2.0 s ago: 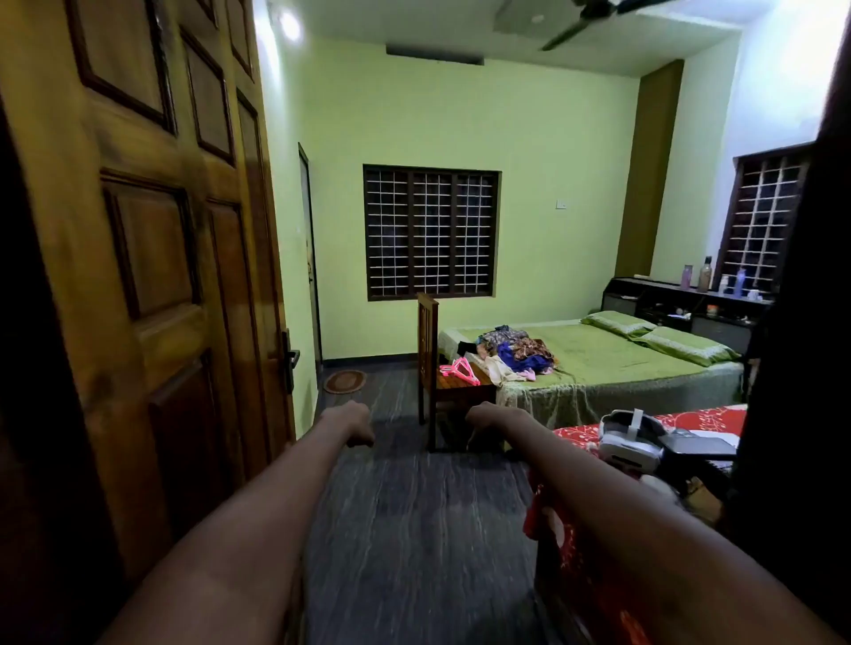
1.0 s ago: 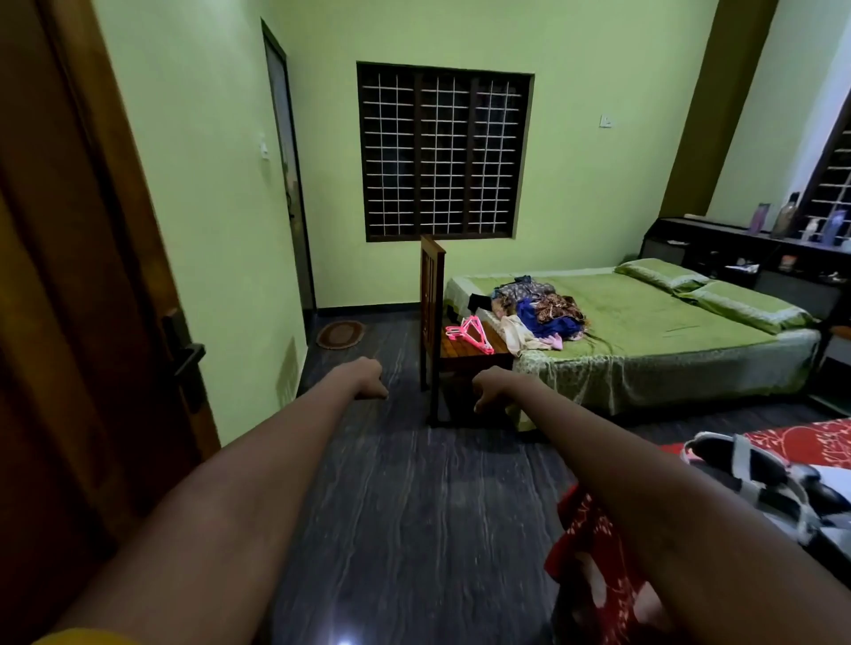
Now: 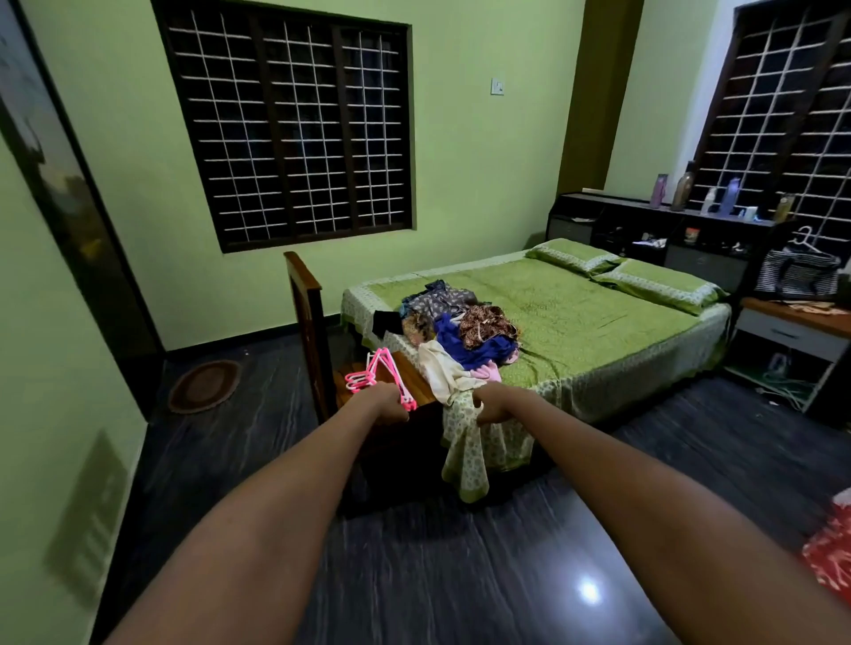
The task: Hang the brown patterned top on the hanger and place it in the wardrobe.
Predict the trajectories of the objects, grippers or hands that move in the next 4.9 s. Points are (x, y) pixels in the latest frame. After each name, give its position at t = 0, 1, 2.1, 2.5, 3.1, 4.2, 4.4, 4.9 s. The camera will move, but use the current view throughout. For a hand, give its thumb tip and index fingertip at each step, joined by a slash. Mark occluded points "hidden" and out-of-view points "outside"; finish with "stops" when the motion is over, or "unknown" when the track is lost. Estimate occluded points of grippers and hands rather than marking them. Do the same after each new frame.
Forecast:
brown patterned top: (485, 324) (485, 324) (490, 318) (484, 333) (484, 336) (490, 306) (482, 312) (487, 314)
left hand: (405, 417)/(391, 414) (492, 316)/(483, 315) (491, 314)/(484, 316) (488, 325)/(476, 324) (474, 320)/(471, 321) (487, 270)/(465, 271) (462, 274)/(462, 277) (475, 269)/(468, 278)
right hand: (477, 421)/(482, 406) (526, 319)/(528, 314) (522, 308)/(518, 311) (511, 319)/(507, 322) (508, 307)/(504, 306) (516, 281)/(510, 285) (503, 279)/(505, 280) (501, 275)/(501, 281)

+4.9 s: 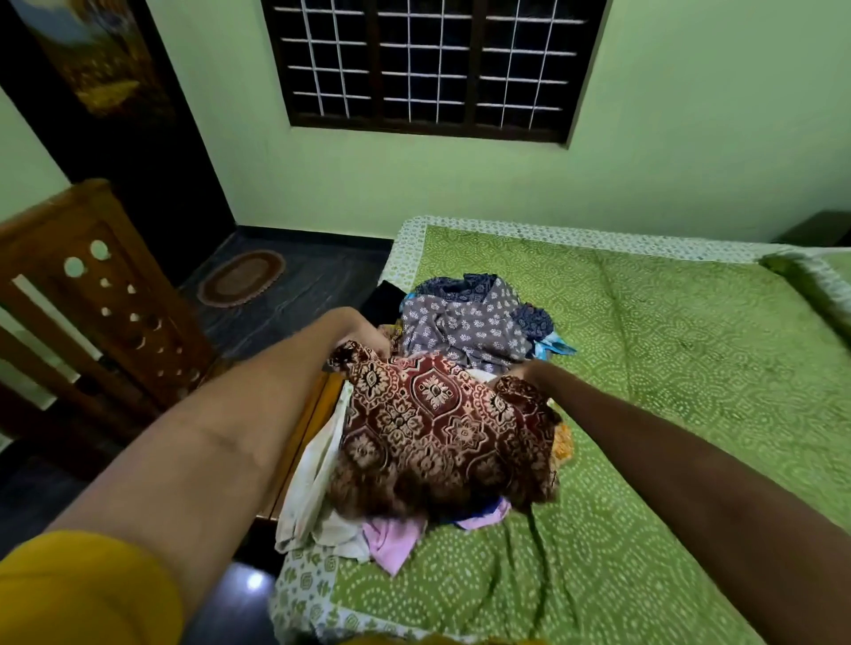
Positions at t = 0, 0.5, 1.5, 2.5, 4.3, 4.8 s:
brown patterned top: (441, 436) (429, 488) (421, 483) (427, 477) (430, 504) (430, 504)
left hand: (381, 365)/(373, 371) (376, 383)/(378, 369) (368, 360)/(370, 350) (380, 330)/(373, 340) unknown
right hand: (498, 381)/(499, 389) (504, 402)/(506, 393) (481, 378)/(489, 373) (510, 360)/(502, 365) (258, 403)/(262, 398) (271, 407)/(269, 400)

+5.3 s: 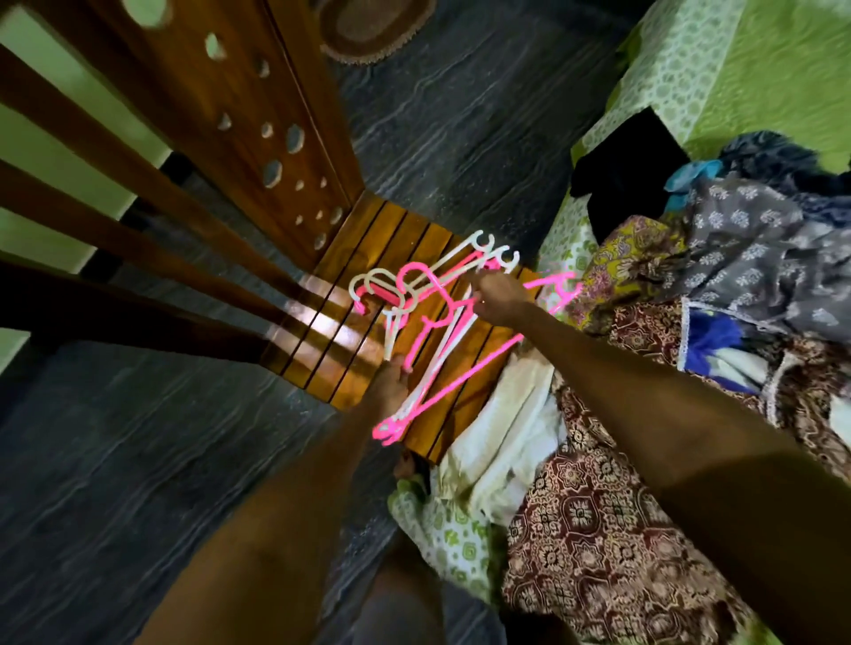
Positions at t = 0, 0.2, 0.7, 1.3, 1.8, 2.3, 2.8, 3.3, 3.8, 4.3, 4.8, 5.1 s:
brown patterned top: (618, 512) (618, 512) (618, 512) (623, 475) (623, 479) (619, 477) (616, 475) (626, 475) (632, 473) (650, 473) (698, 497) (740, 529)
pink plastic hanger: (468, 332) (530, 363) (730, 474) (830, 442) (787, 408) (694, 361) (687, 351) (701, 350) (711, 357) (780, 354) outside outside
left hand: (399, 372)/(411, 372) (437, 377)/(433, 375) (656, 434)/(647, 409) (703, 356)/(690, 326) (699, 352)/(711, 313) (690, 335)/(686, 309) (693, 324)/(676, 324) (692, 319)/(673, 317) (720, 331)/(697, 326) (806, 336)/(790, 333) outside outside
right hand: (481, 301)/(476, 287) (515, 333)/(525, 312) (783, 439)/(770, 451) outside (821, 372)/(799, 377) (813, 366)/(813, 358) (805, 367)/(802, 376) outside/(849, 375) outside outside outside outside

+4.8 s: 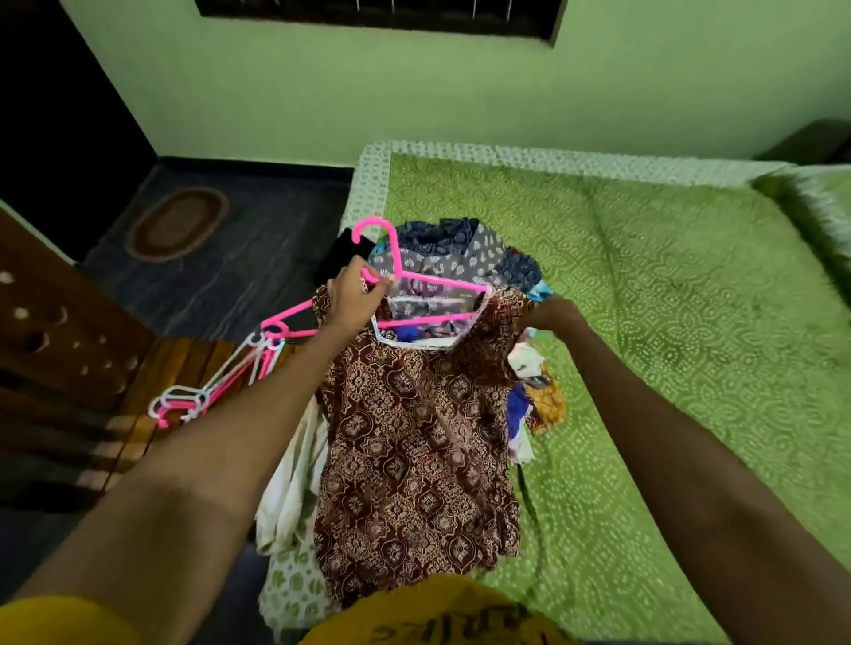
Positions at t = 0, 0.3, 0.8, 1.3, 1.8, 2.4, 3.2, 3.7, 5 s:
brown patterned top: (418, 436) (425, 446) (421, 426) (416, 401) (411, 398) (418, 383) (418, 327) (434, 330) (422, 305)
pink plastic hanger: (396, 299) (404, 293) (414, 249) (436, 211) (437, 233) (439, 193) (473, 111) (478, 102) (466, 99)
left hand: (391, 281)/(377, 279) (402, 268)/(384, 268) (394, 217)/(384, 195) (347, 191)/(347, 173) (368, 186)/(375, 169) (345, 174)/(338, 147) (320, 135)/(295, 101) (366, 79)/(359, 73) (346, 65)/(344, 28)
right hand: (516, 321)/(529, 323) (521, 301)/(523, 293) (520, 251)/(528, 238) (552, 214)/(570, 195) (521, 192)/(523, 184) (564, 200)/(560, 184) (597, 142)/(613, 114) (626, 96)/(644, 67) (587, 105)/(609, 109)

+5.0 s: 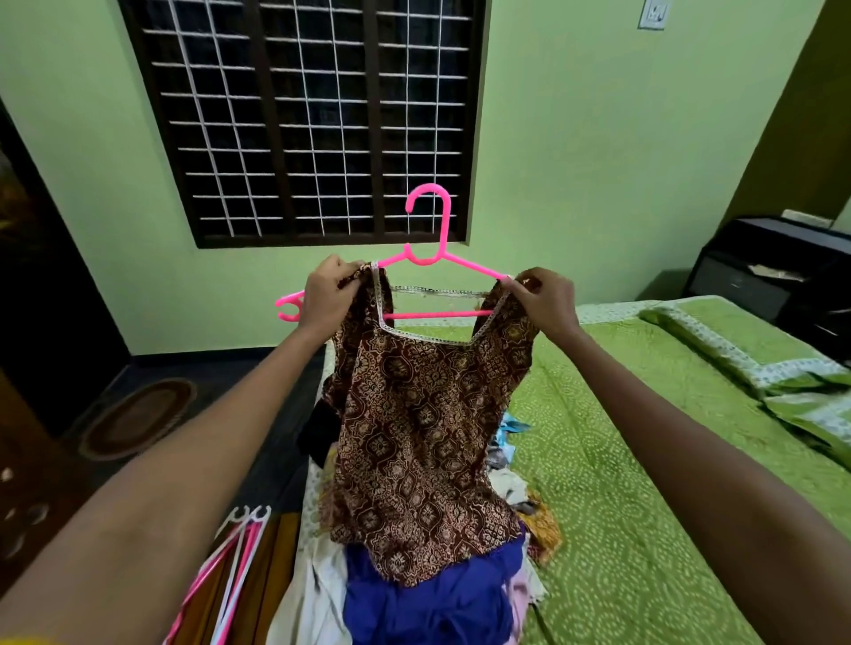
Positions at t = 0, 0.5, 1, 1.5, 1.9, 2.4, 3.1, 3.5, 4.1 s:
brown patterned top: (423, 423) (422, 434) (428, 431) (426, 440) (428, 433) (426, 435) (441, 401) (444, 389) (459, 395)
pink plastic hanger: (433, 286) (435, 311) (437, 295) (435, 316) (432, 302) (436, 312) (468, 255) (479, 249) (489, 270)
left hand: (360, 276)/(357, 258) (383, 297)/(381, 283) (374, 294)/(370, 276) (379, 304)/(374, 296) (370, 304)/(364, 291) (367, 306)/(363, 291) (417, 292)/(392, 314) (428, 316)/(407, 333) (367, 274)/(376, 271)
right hand: (504, 282)/(516, 283) (474, 289)/(476, 288) (485, 275)/(497, 291) (470, 328)/(475, 340) (503, 293)/(503, 297) (502, 302)/(503, 299) (533, 266)/(538, 255) (545, 251)/(550, 242) (563, 268)/(567, 255)

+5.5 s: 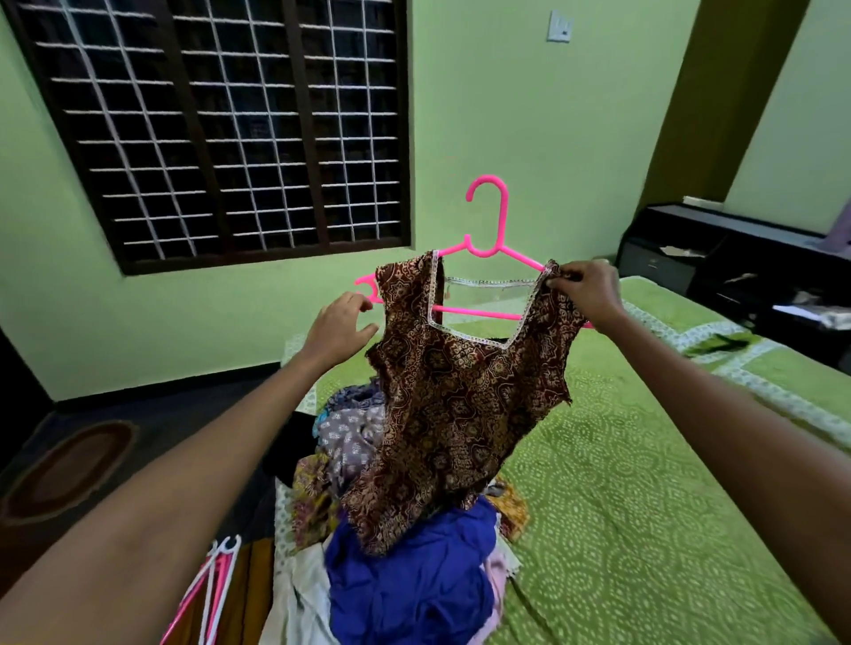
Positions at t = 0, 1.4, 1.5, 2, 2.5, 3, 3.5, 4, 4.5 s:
brown patterned top: (459, 396) outside outside outside outside outside hidden hidden hidden
pink plastic hanger: (484, 282) outside outside outside outside hidden hidden hidden hidden
left hand: (377, 323)/(369, 307) outside outside outside outside outside unknown
right hand: (550, 282)/(560, 268) outside unknown

